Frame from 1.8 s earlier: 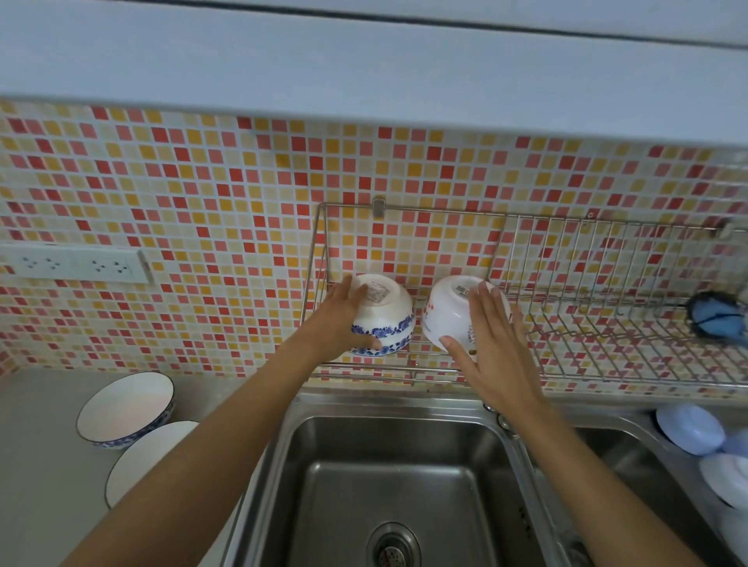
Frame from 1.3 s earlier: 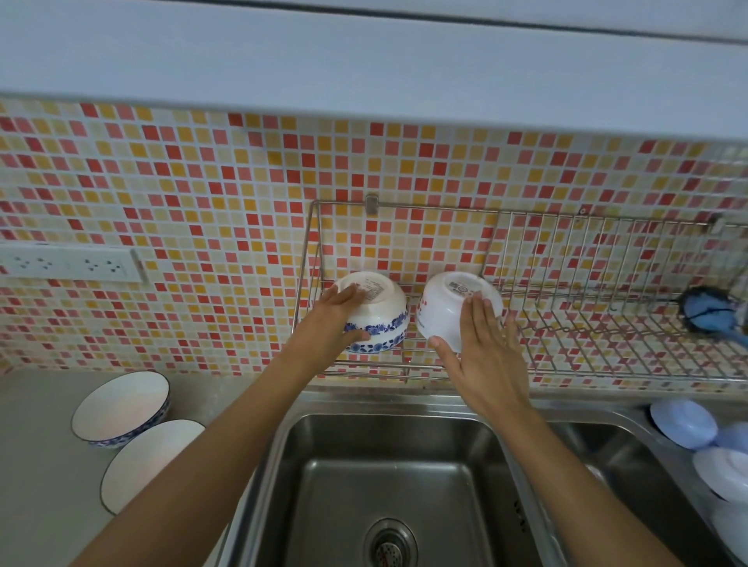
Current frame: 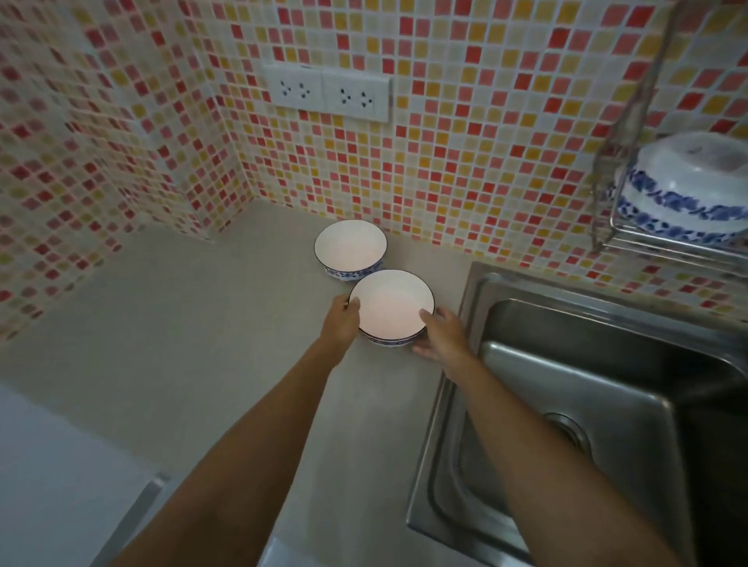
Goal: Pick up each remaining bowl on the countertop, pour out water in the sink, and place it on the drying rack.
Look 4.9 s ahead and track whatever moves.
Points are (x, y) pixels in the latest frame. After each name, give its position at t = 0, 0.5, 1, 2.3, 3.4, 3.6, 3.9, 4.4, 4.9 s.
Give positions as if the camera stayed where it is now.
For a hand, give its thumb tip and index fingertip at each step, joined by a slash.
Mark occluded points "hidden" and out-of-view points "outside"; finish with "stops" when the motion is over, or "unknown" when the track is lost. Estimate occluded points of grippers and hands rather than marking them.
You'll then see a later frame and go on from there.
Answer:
wide white bowl with blue patterned band: (392, 307) (436, 318) (622, 432) (686, 501) outside outside outside outside outside
left hand: (355, 301)/(356, 307) (396, 312)/(396, 292) (568, 407)/(561, 388) (542, 515)/(512, 461) (602, 420)/(578, 362) outside outside outside outside
right hand: (418, 313)/(428, 310) (465, 339)/(474, 330) (654, 443)/(639, 432) (714, 537)/(733, 469) outside outside outside outside outside

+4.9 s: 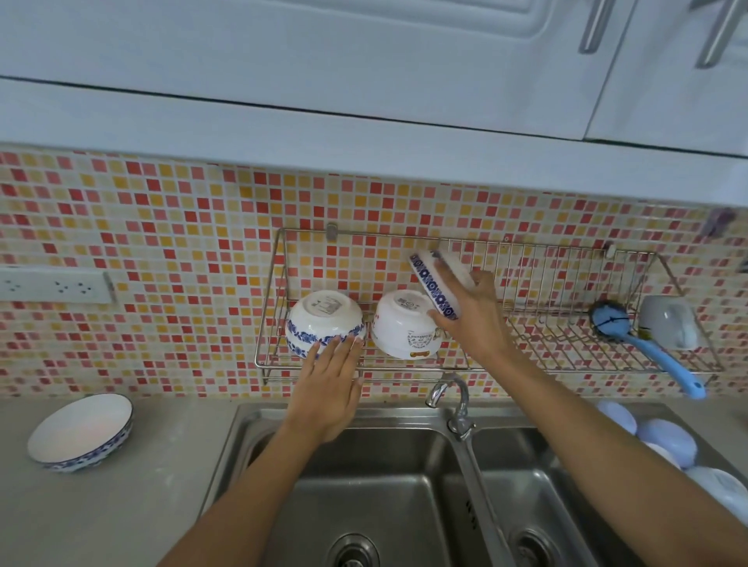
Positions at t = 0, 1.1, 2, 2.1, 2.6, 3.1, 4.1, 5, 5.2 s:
wide white bowl with blue patterned band: (442, 283) (402, 317) (402, 323) stops
white bowl with blue floral pattern: (81, 431) (81, 431) (81, 431) (81, 431) (81, 431) (86, 431) (128, 445) (370, 537) (395, 559)
left hand: (361, 374)/(356, 344) (361, 377)/(356, 339) (364, 378)/(356, 339) (365, 374)/(358, 335) (118, 444)/(107, 413) (15, 450)/outside (45, 443)/(43, 440) outside outside
right hand: (431, 315)/(441, 259) (418, 353)/(401, 294) (417, 337)/(436, 301) (417, 335)/(440, 301) (236, 445)/(234, 443) (101, 442)/(137, 423) (120, 454)/(141, 433) (378, 561)/(389, 525) outside/(413, 548)

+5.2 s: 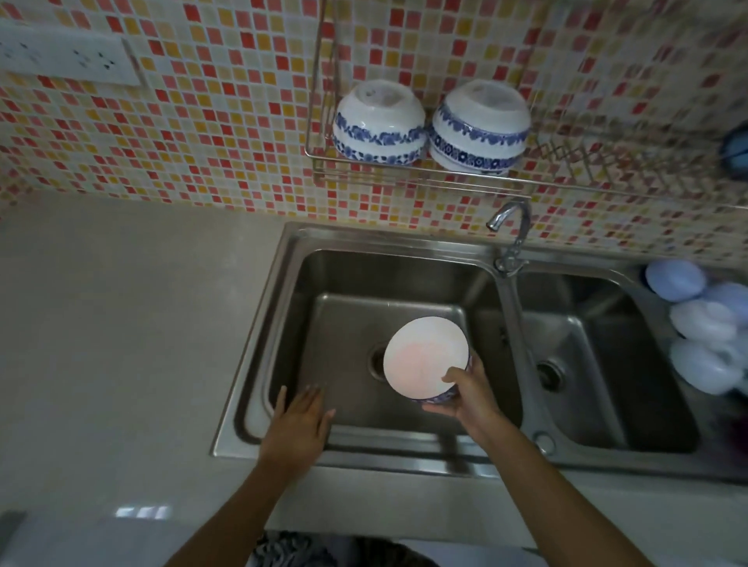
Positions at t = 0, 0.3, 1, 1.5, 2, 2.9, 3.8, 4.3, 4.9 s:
white bowl with blue floral pattern: (428, 359) (434, 377) (420, 374) (433, 364) (472, 225) (425, 34) (380, 94) (367, 98) (382, 96)
left hand: (330, 409)/(322, 391) (336, 415)/(320, 378) (337, 413)/(317, 375) (335, 406)/(310, 366) (362, 183)/(363, 120) (352, 198)/(354, 127) (343, 214)/(346, 142) (346, 211)/(346, 141) (370, 123)/(360, 64)
right hand: (443, 379)/(451, 349) (445, 398)/(451, 380) (419, 405)/(443, 363) (440, 377)/(455, 366) (517, 227)/(500, 213) (412, 84)/(463, 2) (387, 151)/(402, 63) (393, 152)/(376, 74) (399, 136)/(419, 83)

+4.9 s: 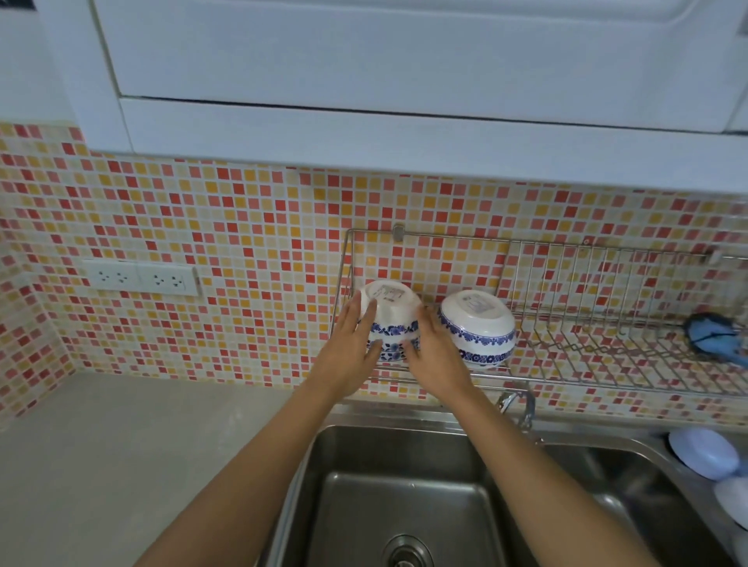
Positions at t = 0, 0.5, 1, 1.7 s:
left hand: (380, 336)/(372, 295) (394, 333)/(374, 297) (396, 335)/(378, 294) (401, 352)/(395, 314)
right hand: (405, 340)/(418, 300) (458, 331)/(498, 296) (459, 343)/(507, 306) (470, 355)/(492, 320)

